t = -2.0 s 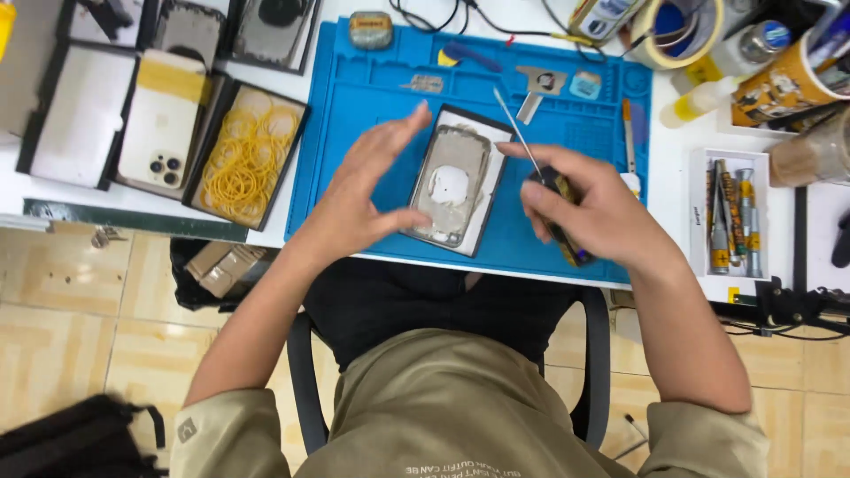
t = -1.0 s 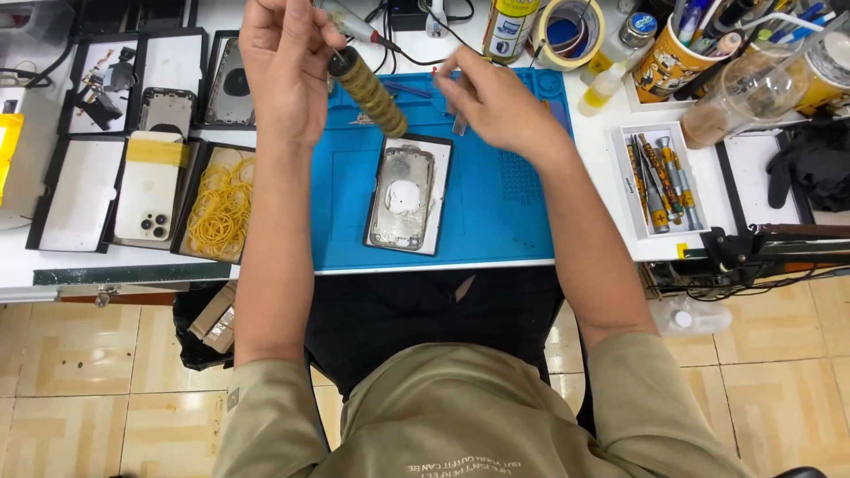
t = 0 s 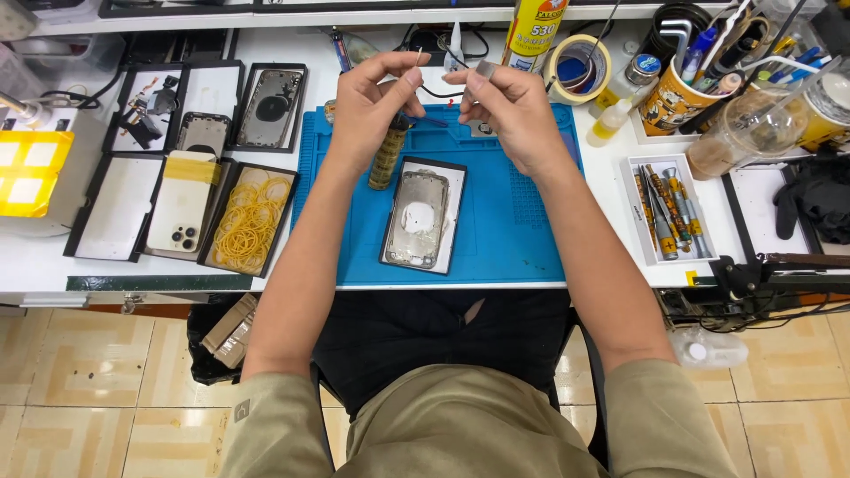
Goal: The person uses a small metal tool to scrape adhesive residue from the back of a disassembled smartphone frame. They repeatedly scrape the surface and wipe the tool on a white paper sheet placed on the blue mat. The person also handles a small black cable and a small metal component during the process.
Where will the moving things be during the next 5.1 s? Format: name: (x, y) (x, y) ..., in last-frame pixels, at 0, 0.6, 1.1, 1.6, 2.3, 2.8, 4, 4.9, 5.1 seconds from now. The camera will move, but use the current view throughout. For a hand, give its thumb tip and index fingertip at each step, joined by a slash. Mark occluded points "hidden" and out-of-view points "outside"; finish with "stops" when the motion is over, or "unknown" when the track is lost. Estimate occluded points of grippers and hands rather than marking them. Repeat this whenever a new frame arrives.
yellow-black rotary glue remover tool: (388, 153) (387, 157) (395, 158) (401, 156) (409, 153) (401, 165) (402, 165) (400, 178) (402, 167)
small flat metal blade: (485, 70) (451, 60) (444, 92) stops
left hand: (417, 74)/(427, 56) (418, 67)/(419, 72) (448, 104)/(447, 70) (450, 109)/(449, 86) (451, 100)/(444, 103) (451, 100)/(440, 101) (448, 99)/(441, 95) (448, 98)/(437, 101) (447, 102)/(442, 96)
right hand: (465, 81)/(447, 79) (473, 77)/(454, 55) (454, 94)/(450, 80) (453, 94)/(451, 72) (459, 93)/(451, 77) stops

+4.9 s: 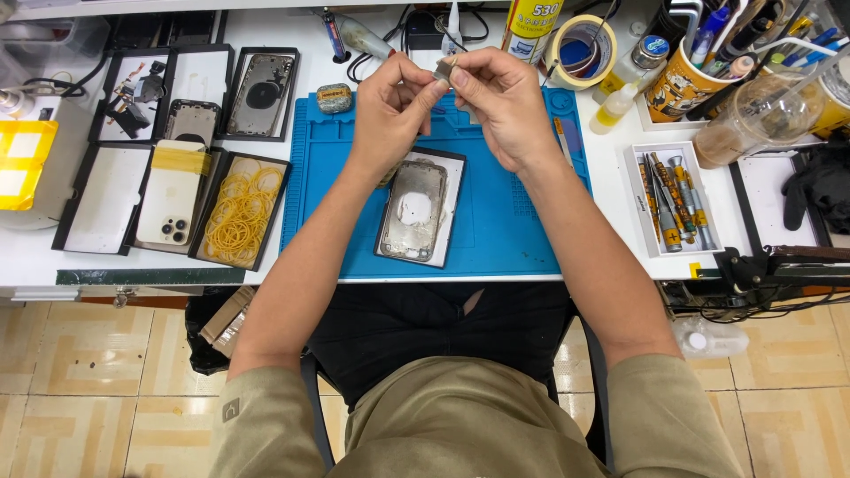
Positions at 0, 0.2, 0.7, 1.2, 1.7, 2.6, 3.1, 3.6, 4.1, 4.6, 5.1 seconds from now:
yellow-black rotary glue remover tool: (393, 170) (395, 158) (392, 171) (389, 173) (386, 174) (388, 155) (390, 162) (386, 174) (383, 177) (376, 181) (381, 158)

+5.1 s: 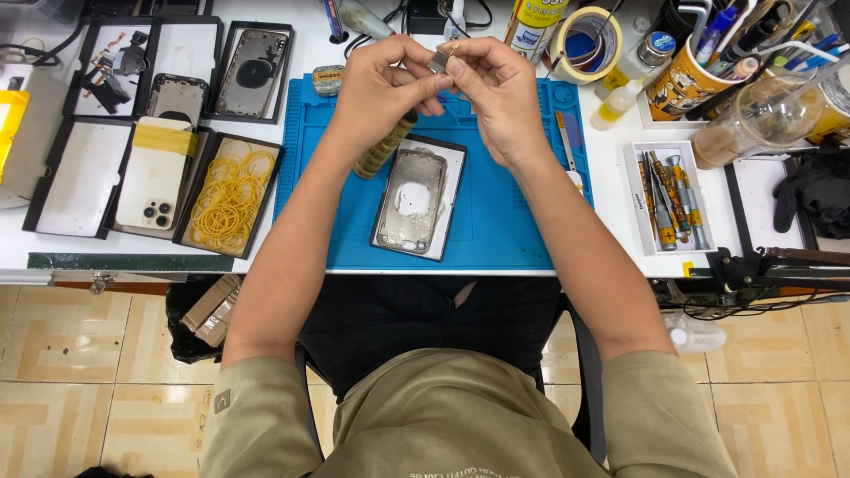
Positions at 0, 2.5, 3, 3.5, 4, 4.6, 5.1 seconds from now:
yellow-black rotary glue remover tool: (384, 146) hidden (386, 127) (446, 115) (419, 201) (419, 174) (458, 134)
phone frame with round cutout: (412, 199) (412, 199) (412, 199) (418, 210) (400, 211) (412, 206) (415, 154)
black tray with white paper lining: (420, 198) (420, 198) (420, 198) (427, 211) (416, 215) stops
small flat metal blade: (438, 61) hidden hidden (379, 126) (379, 126) (379, 126) hidden
right hand: (450, 63)/(447, 48) (371, 103)/(365, 91) (364, 139)/(371, 99) (417, 128)/(426, 131) (409, 226)/(405, 198) (422, 190)/(409, 162) (433, 161)/(437, 132)

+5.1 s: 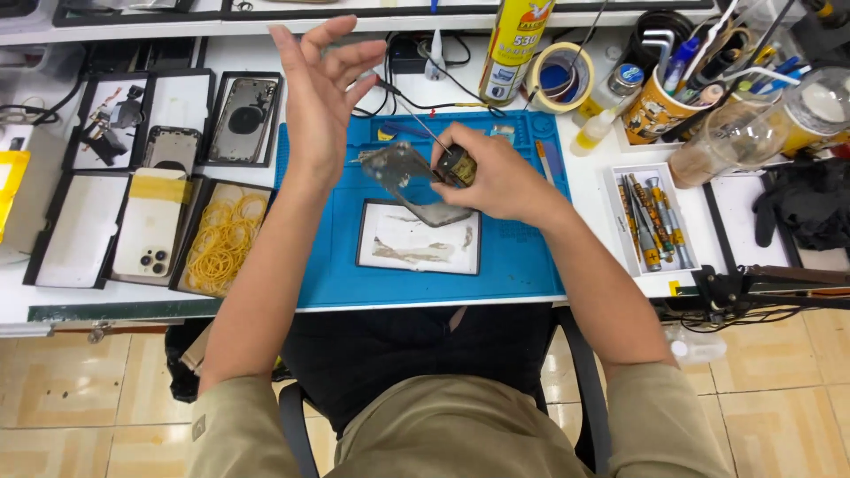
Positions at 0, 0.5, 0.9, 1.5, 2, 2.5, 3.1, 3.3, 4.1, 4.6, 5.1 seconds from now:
yellow-black rotary glue remover tool: (456, 166) (479, 173) (467, 155) (468, 154) (468, 154) (469, 156) (467, 160) stops
phone frame with round cutout: (414, 183) (417, 161) (404, 154) (393, 156) stops
left hand: (279, 54)/(353, 32) (344, 105)/(419, 82) (347, 100)/(410, 77) (340, 100)/(413, 86) (345, 102)/(416, 90) (346, 106)/(417, 92) (347, 105)/(418, 94) (347, 105)/(416, 93) (345, 104)/(415, 93) stops
right hand: (433, 193)/(436, 165) (434, 161)/(455, 139) (426, 158)/(443, 134) (453, 151)/(433, 104) (454, 154)/(431, 107) (454, 156)/(430, 108) (452, 160)/(430, 111) stops

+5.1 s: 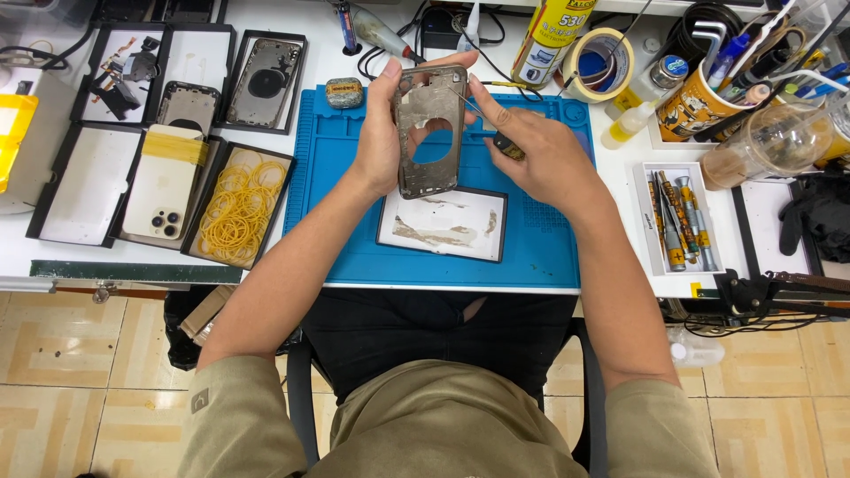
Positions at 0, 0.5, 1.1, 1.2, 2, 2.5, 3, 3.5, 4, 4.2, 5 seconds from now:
right hand: (488, 146)/(475, 88) (491, 145)/(476, 86) (485, 151)/(465, 95) (486, 149)/(466, 95) (481, 152)/(459, 100) (486, 144)/(469, 90) (485, 145)/(465, 92) (482, 149)/(462, 97) stops

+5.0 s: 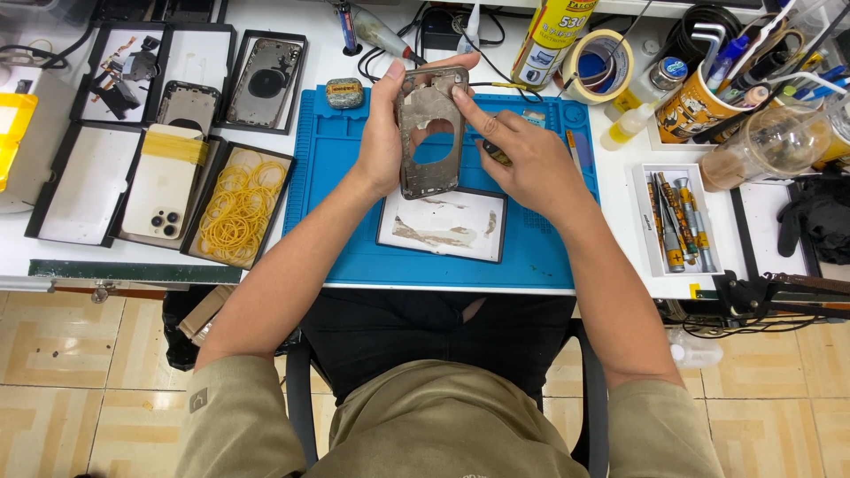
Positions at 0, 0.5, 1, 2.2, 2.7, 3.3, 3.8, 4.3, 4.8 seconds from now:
yellow-black rotary glue remover tool: (497, 153) (499, 150) (500, 152) (492, 155) (489, 159) stops
right hand: (481, 147)/(463, 98) (484, 145)/(467, 93) (487, 147)/(462, 98) (479, 151)/(455, 101) (477, 155)/(450, 106) (470, 161)/(442, 114) stops

